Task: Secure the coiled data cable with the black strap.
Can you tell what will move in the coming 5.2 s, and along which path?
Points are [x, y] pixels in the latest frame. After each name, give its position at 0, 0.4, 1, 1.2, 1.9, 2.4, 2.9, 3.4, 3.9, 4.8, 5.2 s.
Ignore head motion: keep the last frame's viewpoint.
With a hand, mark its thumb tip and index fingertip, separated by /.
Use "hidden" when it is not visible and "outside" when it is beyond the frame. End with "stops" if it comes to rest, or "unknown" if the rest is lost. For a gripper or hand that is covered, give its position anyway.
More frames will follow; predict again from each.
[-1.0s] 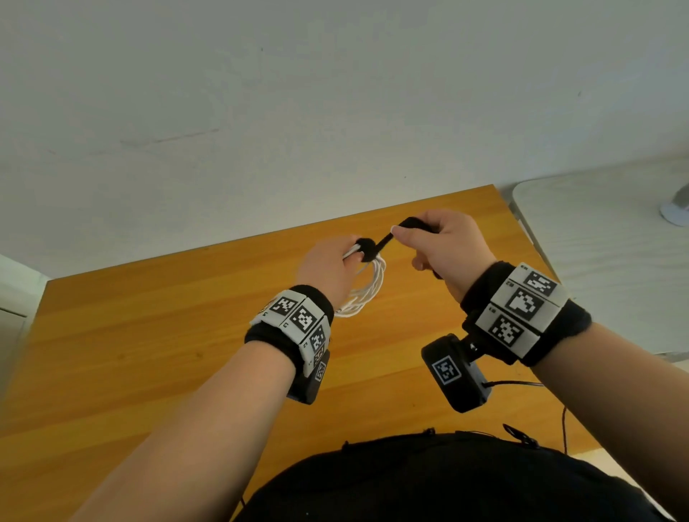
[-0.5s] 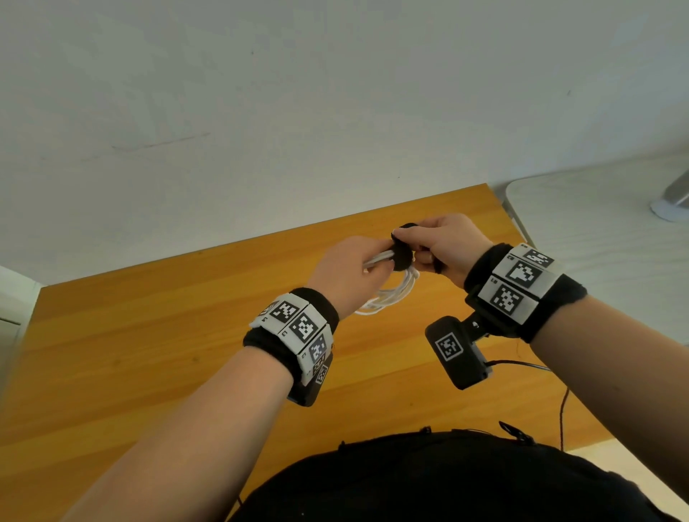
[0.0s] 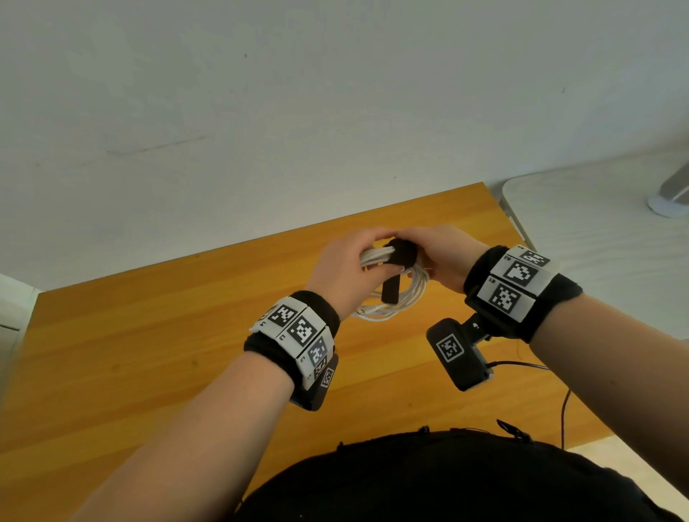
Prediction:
coiled white data cable: [390, 285] [371, 277] [370, 274] [367, 281] [375, 292] [377, 297] [380, 291] [367, 283] [336, 285] [290, 273] [298, 266]
black strap: [399, 259] [374, 243] [368, 246] [366, 254] [386, 254] [380, 256] [386, 250] [365, 235] [323, 236] [282, 233] [291, 232]
left hand: [400, 262]/[400, 230] [375, 239]/[371, 230] [365, 229]/[358, 246] [362, 237]/[350, 258] [384, 262]/[390, 260] [391, 265]/[385, 266] [397, 257]/[373, 229] [372, 243]/[357, 226] [320, 236]/[319, 239] [267, 282]/[273, 282] [274, 276]/[280, 272]
right hand: [383, 236]/[380, 245] [394, 243]/[390, 253] [380, 275]/[381, 287] [381, 280]/[383, 292] [395, 237]/[388, 249] [381, 250]/[372, 240] [381, 234]/[375, 244] [377, 239]/[367, 238] [344, 261]/[344, 253] [305, 246]/[305, 249] [311, 246]/[312, 247]

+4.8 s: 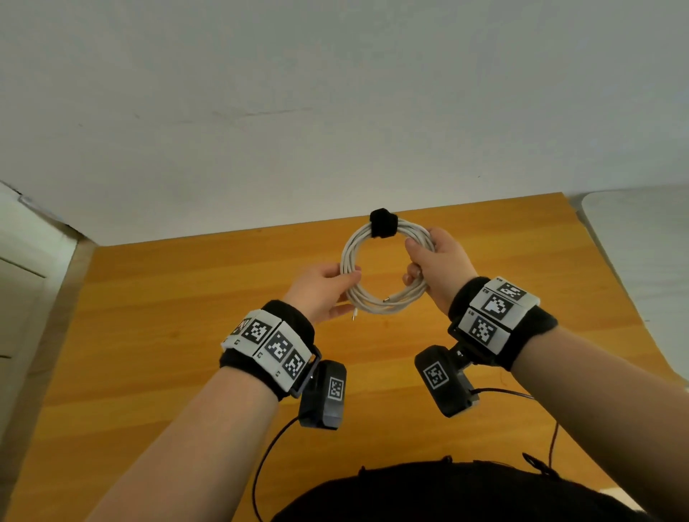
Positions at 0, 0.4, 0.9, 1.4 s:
coiled white data cable: [385, 266] [382, 258] [367, 264] [354, 263]
black strap: [383, 223] [379, 221] [361, 230] [351, 235]
left hand: [360, 272]/[366, 273] [356, 265]/[364, 262] [351, 275]/[347, 275] [341, 259]/[327, 264]
right hand: [405, 240]/[407, 243] [397, 238]/[399, 240] [380, 242]/[378, 239] [372, 246]/[377, 243]

